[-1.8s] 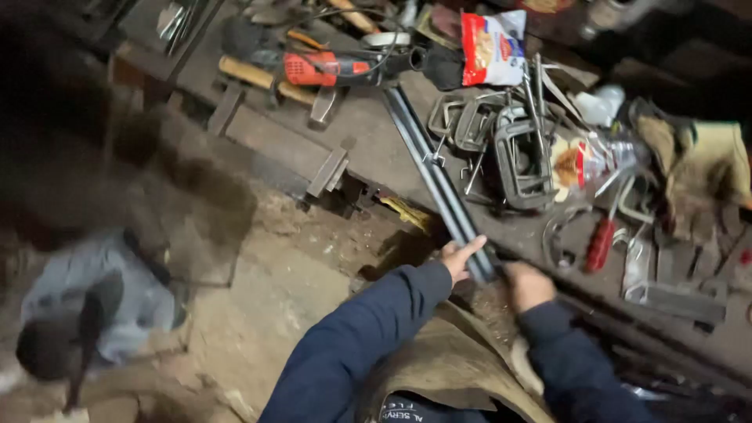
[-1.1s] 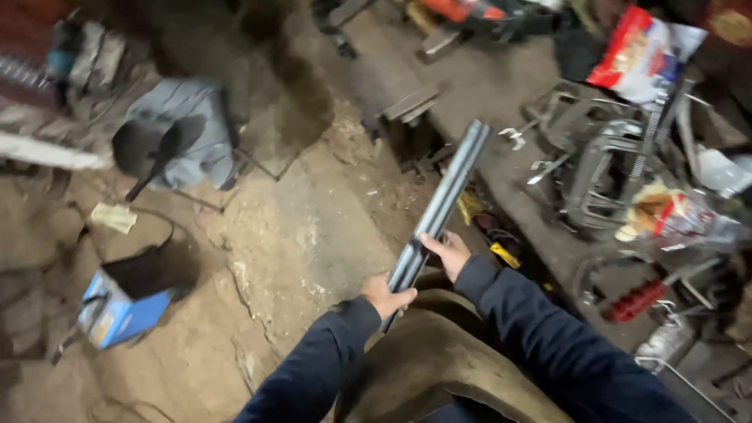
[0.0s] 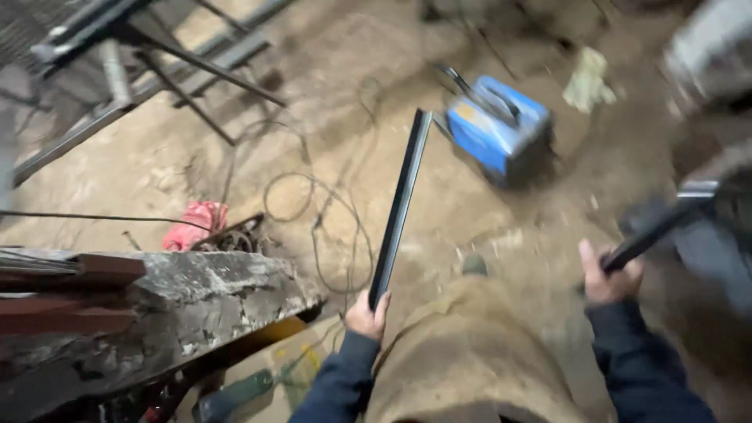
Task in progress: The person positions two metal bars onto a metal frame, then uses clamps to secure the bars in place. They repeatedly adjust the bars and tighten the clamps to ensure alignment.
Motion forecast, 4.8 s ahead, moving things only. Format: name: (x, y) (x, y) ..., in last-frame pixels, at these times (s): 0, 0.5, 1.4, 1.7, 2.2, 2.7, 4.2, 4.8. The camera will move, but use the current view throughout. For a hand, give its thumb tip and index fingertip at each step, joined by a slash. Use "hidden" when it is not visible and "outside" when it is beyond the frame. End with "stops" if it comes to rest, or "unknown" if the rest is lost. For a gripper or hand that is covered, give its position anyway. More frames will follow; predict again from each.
short steel angle bar: (399, 209) (298, 138) (231, 26) outside outside outside (81, 21) (81, 21)
short steel angle bar: (652, 235) (398, 74) outside outside outside outside outside outside
left hand: (389, 293)/(379, 291) (303, 207)/(295, 217) (225, 83)/(218, 95) (127, 32)/(129, 43) (59, 25)/(63, 25) (70, 30)/(69, 27) (45, 32)/(60, 41) (74, 78)/(95, 84)
right hand: (584, 246)/(594, 270) (410, 110)/(430, 115) outside outside outside outside outside outside

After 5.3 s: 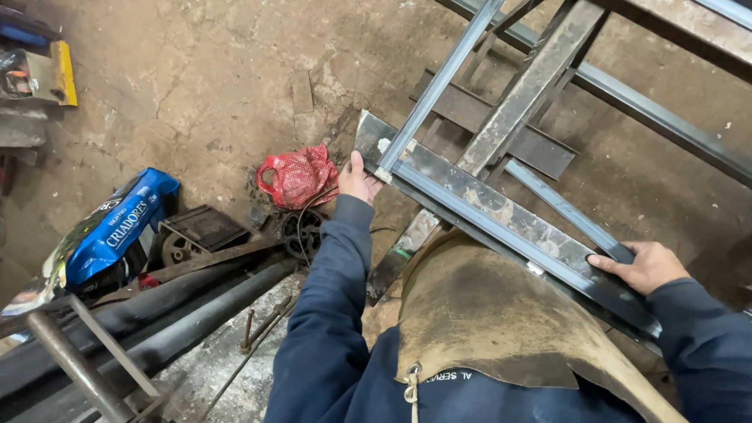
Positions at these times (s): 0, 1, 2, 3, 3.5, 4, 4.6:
short steel angle bar: (441, 82) (436, 85) (446, 70) (445, 80) (475, 44) hidden hidden
short steel angle bar: (569, 210) (564, 216) (562, 215) (574, 215) (690, 260) outside outside
left hand: (354, 153)/(366, 154) (399, 142)/(380, 150) (387, 179)/(381, 155) (392, 177)/(388, 154) (393, 186)/(396, 146) (629, 391)/(651, 358) outside
right hand: (592, 262)/(608, 261) (591, 264)/(612, 265) (585, 263)/(600, 260) (596, 263)/(615, 267) (682, 327)/(711, 337) outside outside

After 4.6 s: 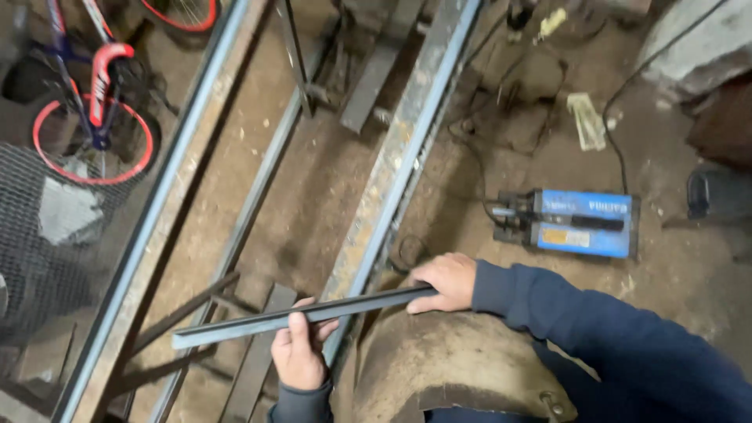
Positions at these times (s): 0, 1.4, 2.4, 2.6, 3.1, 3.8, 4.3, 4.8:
short steel angle bar: (303, 316) outside outside outside outside stops
long steel angle bar: (394, 200) (394, 200) (461, 87) (461, 75) (460, 1) (455, 7) stops
left hand: (294, 316)/(310, 301) (413, 148)/(382, 146) (420, 166)/(413, 156) (422, 149)/(414, 144) (421, 148)/(413, 145) (422, 139)/(411, 134) stops
right hand: (412, 313)/(421, 291) outside outside outside outside outside stops

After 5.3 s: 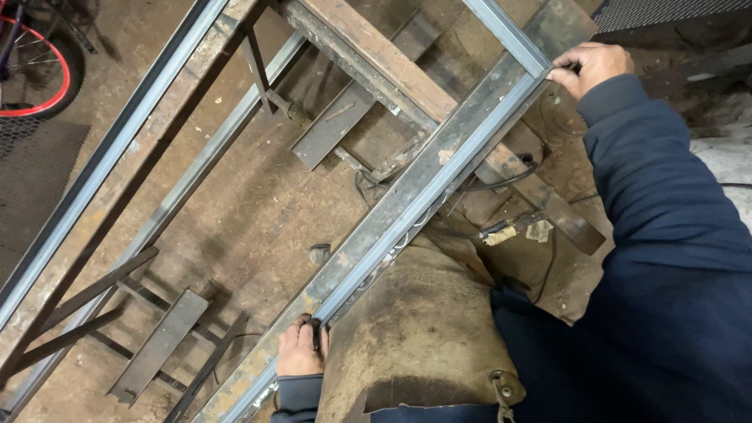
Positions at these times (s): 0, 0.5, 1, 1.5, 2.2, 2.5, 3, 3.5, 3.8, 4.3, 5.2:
short steel angle bar: (506, 33) (506, 33) (506, 33) (506, 33) (506, 33) (506, 33) (500, 27) (490, 8) (483, 3) outside outside
long steel angle bar: (382, 249) (383, 249) (382, 248) (383, 246) (380, 253) (386, 257) (382, 249) (380, 254) (379, 254) (492, 93) (492, 93)
left hand: (322, 328)/(312, 323) (323, 328)/(312, 323) (323, 327)/(315, 325) (321, 329)/(314, 325) (322, 330)/(315, 324) (323, 334)/(316, 328) (322, 328)/(313, 325) (321, 329)/(313, 323) (323, 331)/(314, 324) (312, 308)/(288, 302) (124, 130)/(120, 123)
right hand: (551, 75)/(560, 66) (553, 76)/(561, 66) (552, 74)/(561, 66) (551, 74)/(561, 65) (547, 80)/(558, 69) (552, 83)/(564, 72) (550, 74)/(559, 62) (518, 71)/(537, 42) (524, 46)/(533, 35) (378, 43)/(386, 23) outside

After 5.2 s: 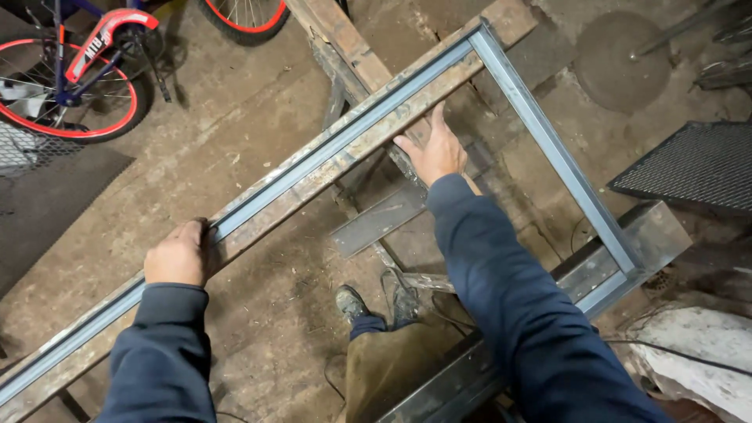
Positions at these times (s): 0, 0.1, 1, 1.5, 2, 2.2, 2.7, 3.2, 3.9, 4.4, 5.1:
short steel angle bar: (555, 150) (555, 150) (555, 150) (568, 178) (633, 231) (679, 285) stops
long steel angle bar: (597, 296) (597, 296) (597, 296) (483, 375) (474, 374) (463, 382) (442, 392) (411, 420) (409, 401) (405, 396) (397, 384)
left hand: (206, 234)/(204, 225) (206, 233)/(203, 224) (367, 409)/(337, 412) outside outside outside outside outside stops
right hand: (396, 141)/(445, 98) (397, 140)/(443, 99) (695, 282)/(705, 272) (640, 280)/(648, 265) (624, 288)/(642, 263) (606, 289)/(651, 263) (579, 300)/(660, 273) (501, 392)/(502, 365) outside/(470, 362) outside/(468, 360) (503, 392)/(512, 346)

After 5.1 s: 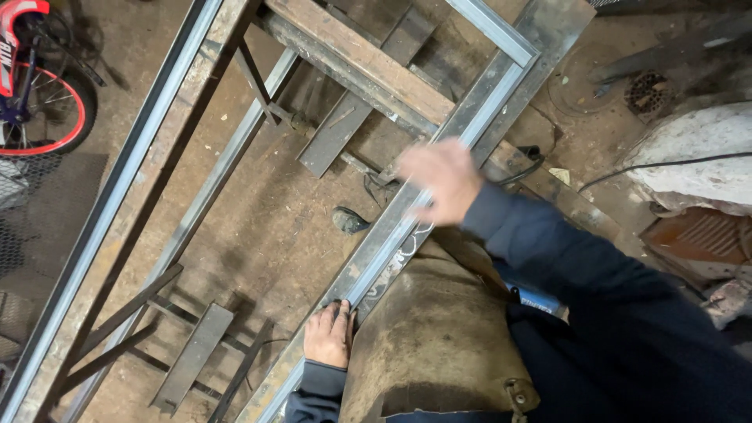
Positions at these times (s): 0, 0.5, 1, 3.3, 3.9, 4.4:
long steel angle bar: (378, 261) (388, 248) (387, 249) (284, 335) stops
left hand: (351, 313)/(343, 300) (350, 312)/(344, 298) (349, 311)/(343, 299) (323, 414)/(302, 412) outside outside
right hand: (406, 209)/(407, 168) (528, 47)/(533, 40) (532, 48)/(535, 43) (347, 264)/(343, 258) outside outside

